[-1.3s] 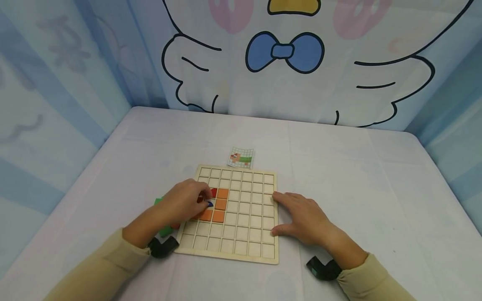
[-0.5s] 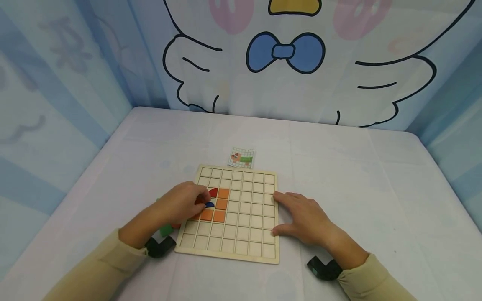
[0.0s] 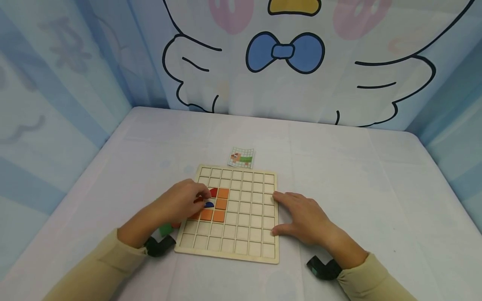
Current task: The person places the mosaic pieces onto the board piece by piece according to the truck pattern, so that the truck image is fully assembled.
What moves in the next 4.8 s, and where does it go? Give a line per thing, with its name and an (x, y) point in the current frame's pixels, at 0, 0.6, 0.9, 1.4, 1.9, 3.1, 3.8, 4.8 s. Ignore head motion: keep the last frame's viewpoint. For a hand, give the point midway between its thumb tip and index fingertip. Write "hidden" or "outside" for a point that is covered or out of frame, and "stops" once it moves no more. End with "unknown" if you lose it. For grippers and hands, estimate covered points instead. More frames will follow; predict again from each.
green square tile: hidden hidden hidden (169, 199) (169, 199) (186, 200) (200, 203) (224, 213)
left hand: (210, 202) (201, 196) (192, 194) (179, 196) (172, 199) (190, 202) (204, 205) (227, 213)

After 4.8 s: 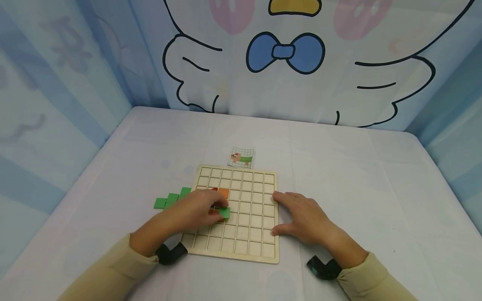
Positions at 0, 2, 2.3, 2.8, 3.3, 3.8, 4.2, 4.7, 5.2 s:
left hand: (227, 213) (233, 217) (233, 217) (232, 217) (226, 202) (199, 194) (186, 192) (178, 191) (175, 193)

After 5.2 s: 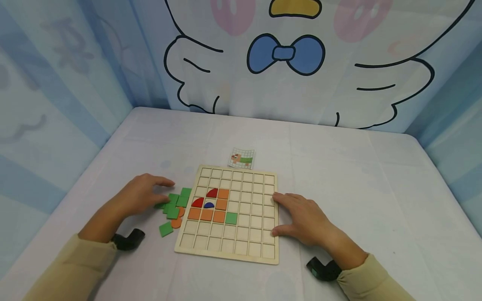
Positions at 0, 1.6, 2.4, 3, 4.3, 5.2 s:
green square tile: (173, 199) (175, 191) (186, 192) (210, 202) (238, 216) (244, 218)
left hand: (175, 193) (175, 191) (186, 191) (209, 202) (237, 214) (242, 216)

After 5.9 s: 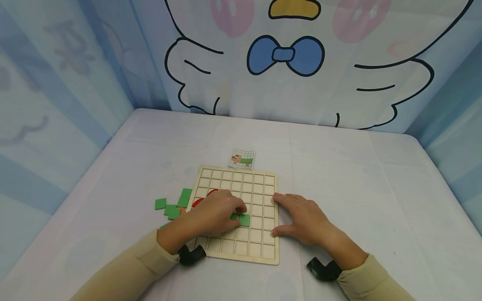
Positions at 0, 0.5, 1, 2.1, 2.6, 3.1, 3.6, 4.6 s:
green square tile: (160, 204) (160, 204) (160, 204) (160, 204) (160, 203) (160, 201) (177, 201) (223, 209)
left hand: (243, 217) (237, 209) (212, 198) (169, 201) (165, 204) (165, 202) (183, 202) (228, 211)

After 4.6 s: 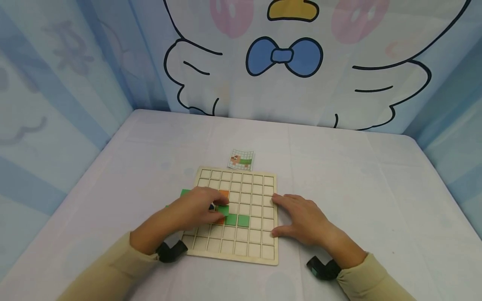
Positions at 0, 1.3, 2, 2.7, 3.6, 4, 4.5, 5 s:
green square tile: (222, 210) (246, 218) (255, 221) stops
left hand: (227, 212) (253, 218) (260, 219) (260, 220) (256, 217) (241, 209) (214, 201) (188, 203)

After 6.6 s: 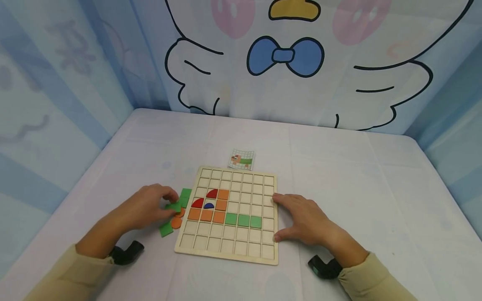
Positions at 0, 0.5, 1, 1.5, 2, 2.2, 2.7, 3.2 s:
green square tile: (175, 208) (190, 201) (216, 204) (240, 211) (255, 218) (257, 218) (264, 221) (268, 222)
left hand: (180, 208) (195, 200) (220, 204) (243, 210) (258, 216) (261, 216) (267, 219) (270, 220)

